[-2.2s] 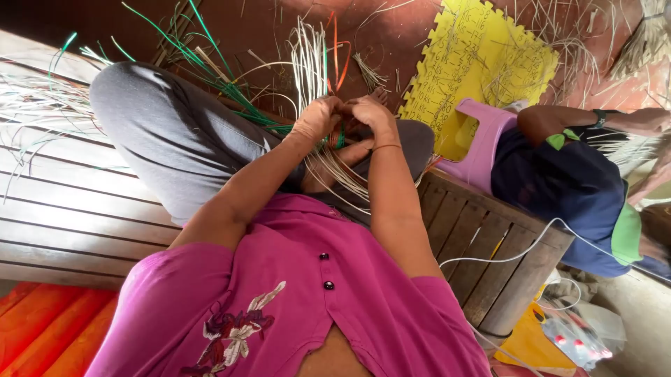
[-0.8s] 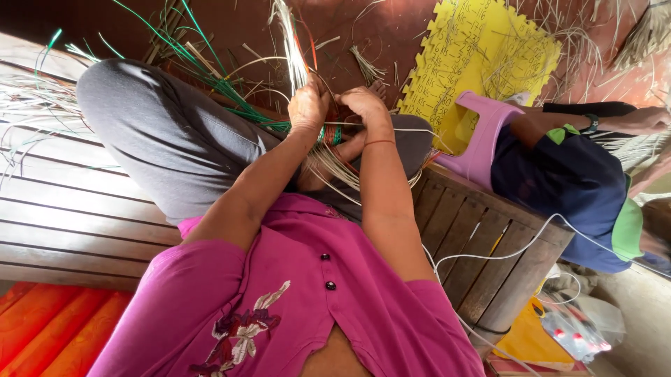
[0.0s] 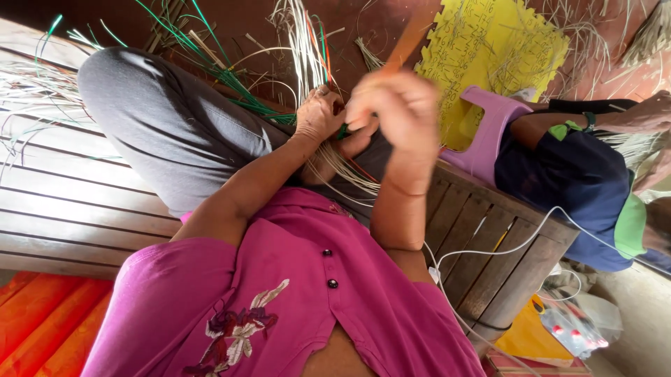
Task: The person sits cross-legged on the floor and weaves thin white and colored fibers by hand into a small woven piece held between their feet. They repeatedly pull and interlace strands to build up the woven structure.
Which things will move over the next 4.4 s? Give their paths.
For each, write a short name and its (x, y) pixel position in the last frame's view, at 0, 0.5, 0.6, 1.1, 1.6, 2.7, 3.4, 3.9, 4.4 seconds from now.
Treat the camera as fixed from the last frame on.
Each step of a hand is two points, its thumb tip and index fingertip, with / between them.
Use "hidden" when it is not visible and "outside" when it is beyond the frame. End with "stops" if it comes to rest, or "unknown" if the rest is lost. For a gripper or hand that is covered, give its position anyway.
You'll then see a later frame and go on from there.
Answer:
small woven piece with loose white, green and orange fibers: (333, 132) (331, 125) (332, 124) (334, 128) (331, 125) (328, 124) (331, 126) (319, 120) (320, 120)
orange fiber strand: (404, 50) (321, 44) (320, 46) (425, 81) (328, 49) (335, 56) (415, 85) (302, 62) (323, 61)
left hand: (346, 110)/(340, 104) (337, 90)/(328, 86) (335, 85)/(323, 76) (344, 105)/(343, 104) (335, 92)/(333, 92) (333, 93)/(328, 90) (345, 111)/(339, 101) (296, 105)/(292, 102) (287, 102)/(288, 103)
right hand: (362, 90)/(351, 113) (339, 86)/(350, 92) (340, 90)/(341, 88) (487, 52)/(484, 51) (335, 84)/(343, 103) (339, 74)/(342, 82) (476, 72)/(471, 67) (347, 92)/(341, 93) (345, 103)/(344, 101)

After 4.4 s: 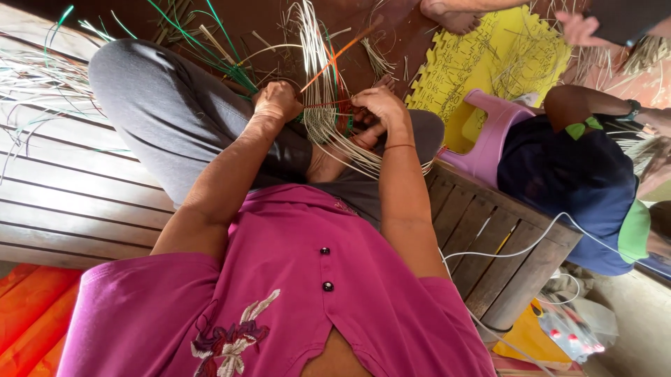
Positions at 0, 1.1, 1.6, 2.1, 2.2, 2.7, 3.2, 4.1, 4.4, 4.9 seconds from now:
orange fiber strand: (331, 61) (264, 78) (308, 105) hidden hidden hidden hidden hidden hidden hidden
left hand: (294, 100)/(294, 101) (117, 32)/(104, 28) (108, 120)/(111, 120) (305, 89)/(304, 77) (303, 91)/(308, 83) (312, 99)/(311, 82) (311, 95)/(309, 80) (308, 84)/(310, 78) (313, 85)/(313, 73) (314, 94)/(317, 76)
right hand: (352, 103)/(352, 101) (352, 102)/(352, 102) (350, 98)/(351, 96) (329, 98)/(335, 96) (311, 114)/(315, 112) (347, 100)/(348, 97) (318, 84)/(328, 84) (314, 97)/(320, 91) (314, 104)/(323, 102) (322, 90)/(334, 89)

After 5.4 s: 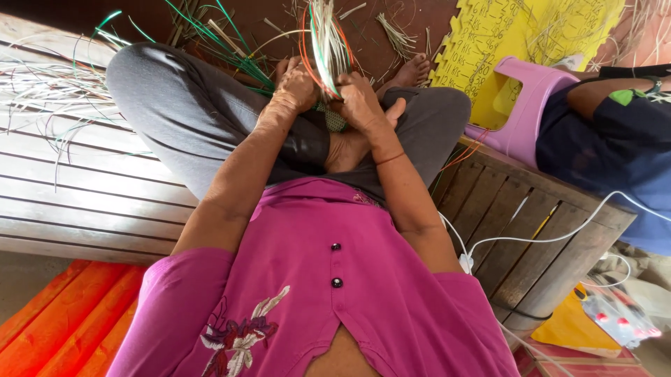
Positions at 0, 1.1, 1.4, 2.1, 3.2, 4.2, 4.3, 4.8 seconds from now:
left hand: (319, 89)/(321, 77) (325, 90)/(324, 76) (319, 87)/(318, 83) (316, 91)/(317, 80) (323, 92)/(324, 88) (314, 61)/(313, 67) (328, 76)/(323, 76) (317, 94)/(318, 91)
right hand: (326, 103)/(335, 101) (335, 79)/(344, 82) (334, 91)/(342, 90) (332, 88)/(350, 87) (345, 84)/(357, 84) (345, 88)/(358, 91) (346, 82)/(358, 86) (342, 86)/(343, 84)

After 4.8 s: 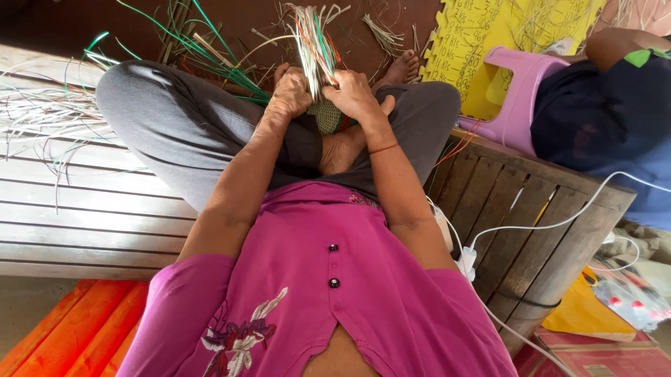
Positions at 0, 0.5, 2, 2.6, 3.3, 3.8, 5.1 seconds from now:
left hand: (305, 97)/(306, 94) (306, 100)/(306, 100) (312, 99)/(310, 94) (321, 95)/(317, 94) (320, 98)/(320, 94) (331, 89)/(318, 99) (320, 92)/(317, 96)
right hand: (326, 86)/(328, 84) (330, 95)/(347, 94) (327, 82)/(341, 83) (333, 74)/(349, 77) (330, 75)/(335, 71) (337, 101)/(351, 99) (339, 90)/(354, 88)

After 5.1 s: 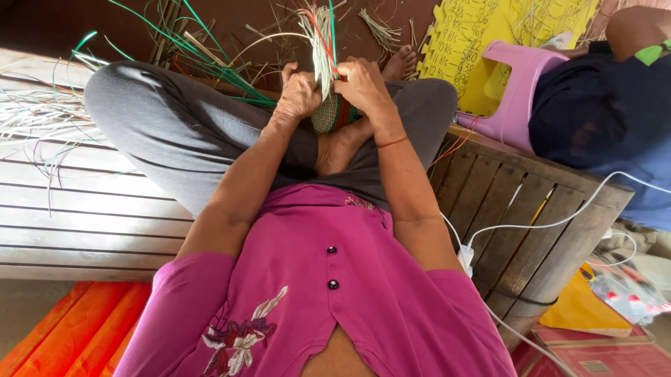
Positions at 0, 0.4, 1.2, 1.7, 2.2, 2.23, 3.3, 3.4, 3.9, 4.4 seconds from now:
left hand: (319, 88)/(315, 92) (326, 88)/(325, 87) (322, 89)/(322, 88) (320, 82)/(320, 88) (328, 89)/(325, 87) (328, 88)/(325, 88) (323, 82)/(322, 89) (316, 82)/(321, 86) (314, 79)/(314, 89) (331, 80)/(323, 86)
right hand: (338, 85)/(353, 84) (342, 71)/(353, 76) (342, 78)/(351, 82) (342, 84)/(352, 84) (342, 66)/(354, 71) (343, 66)/(357, 70) (352, 83)/(359, 85) (346, 86)/(358, 84) (346, 94)/(358, 93) (347, 69)/(360, 73)

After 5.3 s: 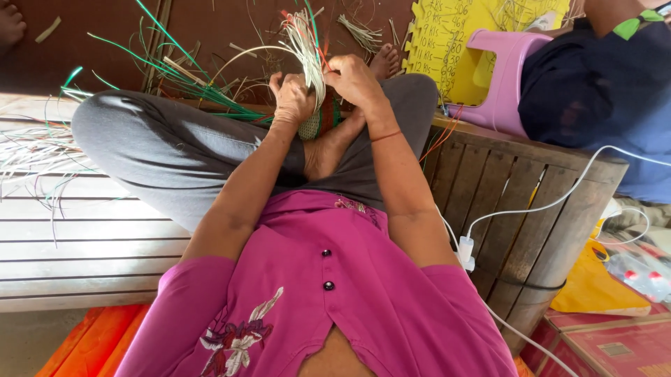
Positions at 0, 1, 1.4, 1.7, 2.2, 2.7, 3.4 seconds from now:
left hand: (314, 89)/(313, 88) (312, 92)/(311, 91) (310, 91)/(305, 95) (310, 87)/(308, 91) (305, 91)/(305, 92) (314, 91)/(310, 93) (300, 92)/(304, 102)

